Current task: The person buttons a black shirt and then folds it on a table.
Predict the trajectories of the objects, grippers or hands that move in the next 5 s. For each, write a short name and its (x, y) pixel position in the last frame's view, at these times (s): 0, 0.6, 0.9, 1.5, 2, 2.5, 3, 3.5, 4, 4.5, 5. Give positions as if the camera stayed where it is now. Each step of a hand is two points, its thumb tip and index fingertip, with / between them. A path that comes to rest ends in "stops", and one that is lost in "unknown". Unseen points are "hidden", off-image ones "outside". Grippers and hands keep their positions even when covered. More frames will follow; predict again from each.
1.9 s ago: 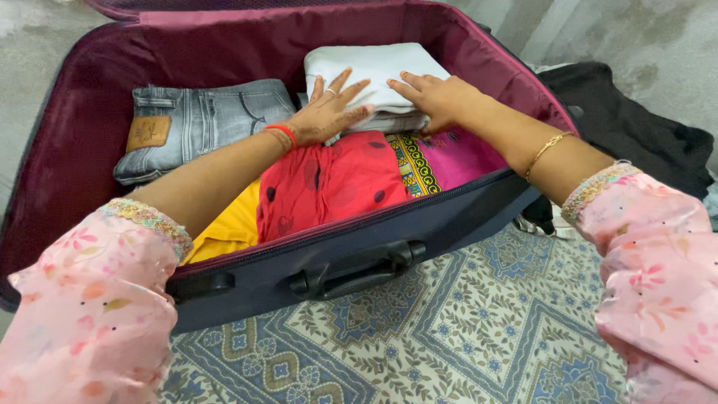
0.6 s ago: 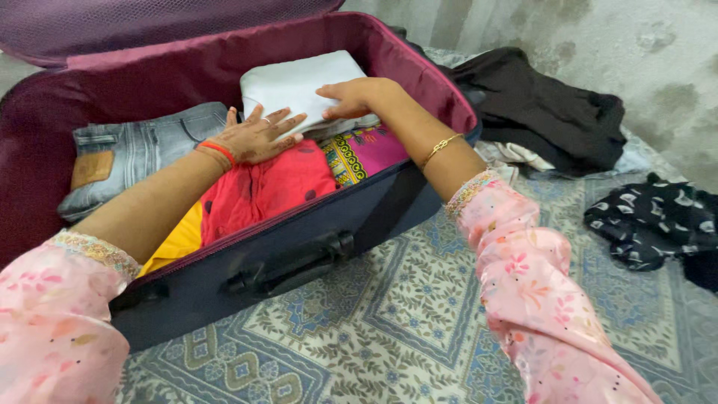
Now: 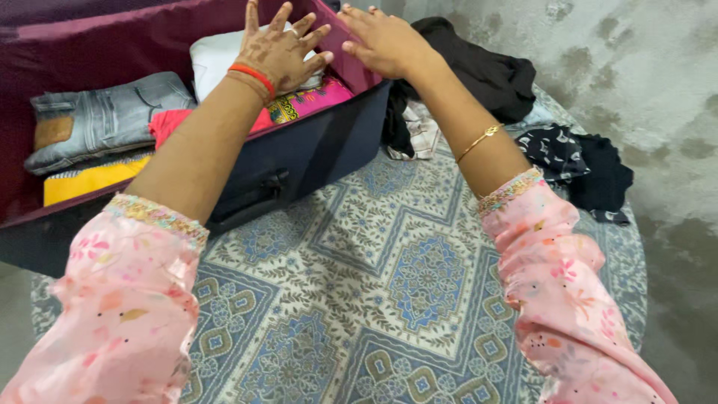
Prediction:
black button-up hooded shirt: (477, 73) (477, 73) (477, 73) (465, 72) (468, 131) (472, 224) (412, 307) (361, 331) (375, 345) (371, 373) (348, 331)
left hand: (328, 60)/(325, 26) (480, 114)/(480, 83) (473, 141)/(471, 116) (449, 163)/(450, 137) (411, 180)/(395, 128) (397, 230)/(419, 190) (356, 330)/(357, 311) outside/(275, 384) (294, 327)/(284, 266) outside/(199, 382) (244, 306)/(226, 283)
right hand: (346, 48)/(342, 11) (491, 104)/(496, 71) (498, 125)/(503, 105) (501, 110)/(500, 106) (421, 178)/(418, 175) (435, 342)/(433, 339) (400, 397)/(388, 400) (437, 278)/(466, 245) (502, 297)/(503, 290) (475, 283)/(489, 262) (479, 220)/(472, 225)

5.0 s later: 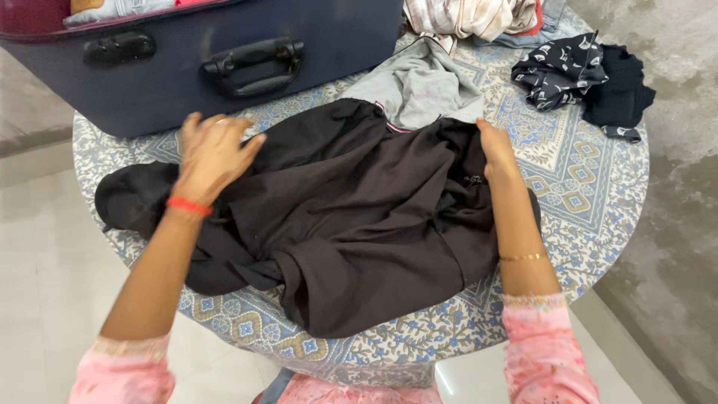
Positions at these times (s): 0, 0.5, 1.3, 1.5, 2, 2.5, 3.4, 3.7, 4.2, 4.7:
black button-up hooded shirt: (348, 219) (347, 224) (344, 219) (346, 213) (351, 241) (351, 235) (354, 237) stops
left hand: (263, 138)/(248, 122) (303, 145)/(314, 134) (307, 130)/(289, 110) (255, 72)/(235, 62) (356, 179)/(352, 160) (363, 148)/(359, 140) (376, 168)/(373, 162) (373, 169)/(372, 162) (382, 171)/(376, 161) (372, 169)/(373, 164)
right hand: (480, 119)/(473, 128) (403, 144)/(386, 123) (420, 156)/(430, 144) (441, 118)/(449, 121) (385, 156)/(387, 156) (399, 150)/(403, 146) (391, 165)/(386, 154) (391, 163)/(389, 152) (381, 171)/(384, 163) (375, 175)/(384, 161)

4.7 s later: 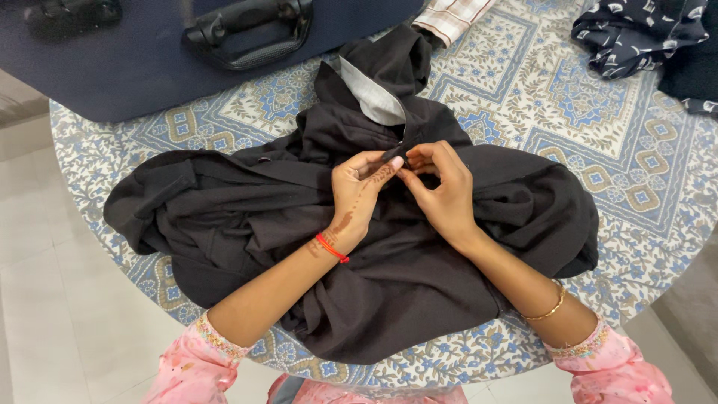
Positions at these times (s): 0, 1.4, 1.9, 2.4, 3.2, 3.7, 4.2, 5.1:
black button-up hooded shirt: (376, 247) (376, 243) (376, 244) (375, 230) (364, 226) (376, 234) stops
left hand: (396, 162)/(396, 155) (390, 162)/(365, 157) (393, 161)/(369, 155) (371, 130)/(355, 122) (346, 185)/(342, 171) (395, 187)/(391, 180) (394, 186)/(391, 178) (391, 182)/(393, 175)
right hand: (400, 172)/(411, 154) (406, 171)/(399, 151) (400, 164)/(404, 147) (439, 178)/(444, 156) (449, 214)/(447, 200) (423, 173)/(426, 167) (409, 191)/(414, 173) (404, 196)/(407, 181)

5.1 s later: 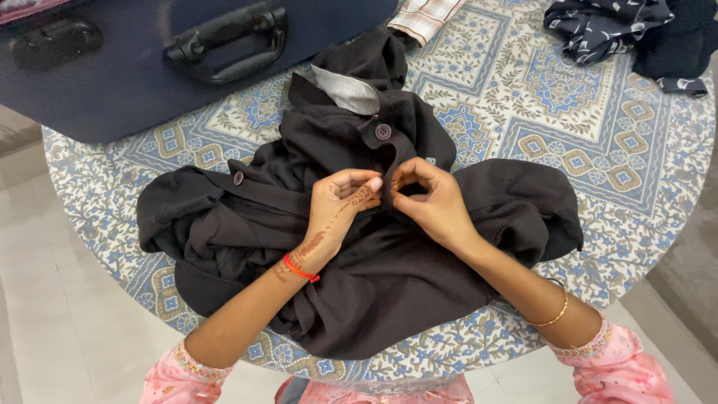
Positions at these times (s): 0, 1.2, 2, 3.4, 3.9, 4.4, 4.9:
black button-up hooded shirt: (365, 238) (362, 238) (365, 236) (356, 224) (351, 195) (352, 198) (352, 206)
left hand: (377, 184)/(380, 176) (371, 183)/(372, 174) (377, 190)/(361, 163) (298, 143)/(276, 118) (292, 95)/(245, 43) (290, 178)/(284, 162) (366, 243)/(351, 242)
right hand: (391, 196)/(393, 181) (382, 201)/(381, 180) (392, 188)/(398, 176) (426, 165)/(425, 125) (428, 99)/(457, 50) (434, 169)/(446, 154) (390, 230)/(383, 230)

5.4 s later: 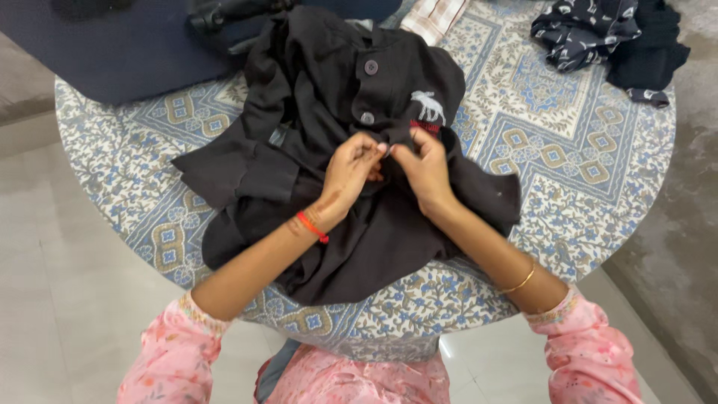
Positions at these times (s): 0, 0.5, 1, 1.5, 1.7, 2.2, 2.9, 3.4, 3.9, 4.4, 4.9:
black button-up hooded shirt: (370, 185) (358, 142) (357, 141) (357, 143) (355, 139) (352, 138) (356, 135) (358, 158) (355, 166) (349, 166) (349, 167)
left hand: (384, 145)/(380, 155) (380, 156)/(381, 159) (376, 159)/(383, 161) (379, 158)/(385, 155) (378, 158)/(379, 152) (371, 156)/(367, 151) (367, 160)/(363, 154) (336, 116)/(329, 109) (331, 191)/(325, 150) (381, 237)/(368, 217) (371, 239)/(367, 230)
right hand: (393, 148)/(390, 141) (404, 157)/(394, 152) (388, 167)/(388, 151) (383, 169)/(383, 147) (383, 166)/(383, 143) (381, 167)/(383, 145) (381, 159)/(386, 153) (408, 149)/(410, 135) (405, 201)/(395, 192) (394, 210)/(393, 201) (390, 225)/(384, 209)

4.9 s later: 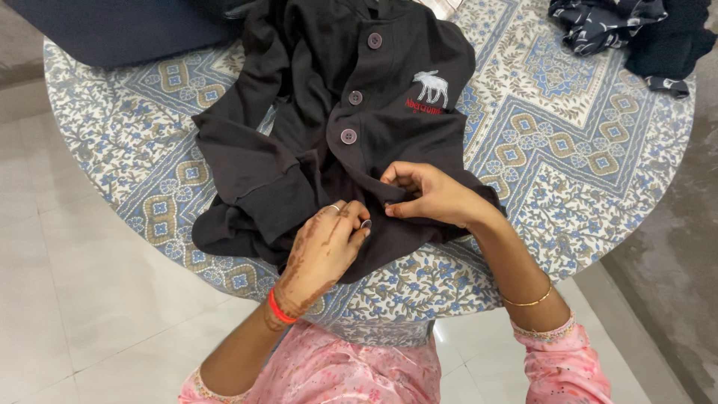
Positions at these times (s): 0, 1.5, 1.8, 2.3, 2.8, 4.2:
left hand: (367, 228)/(363, 218) (371, 199)/(372, 186) (373, 190)/(376, 188) (368, 190)/(371, 179) (360, 186)/(367, 175) (351, 122)/(360, 81)
right hand: (388, 214)/(383, 197) (389, 197)/(380, 185) (384, 196)/(381, 181) (382, 192)/(378, 178) (378, 197)/(366, 175) (407, 138)/(412, 125)

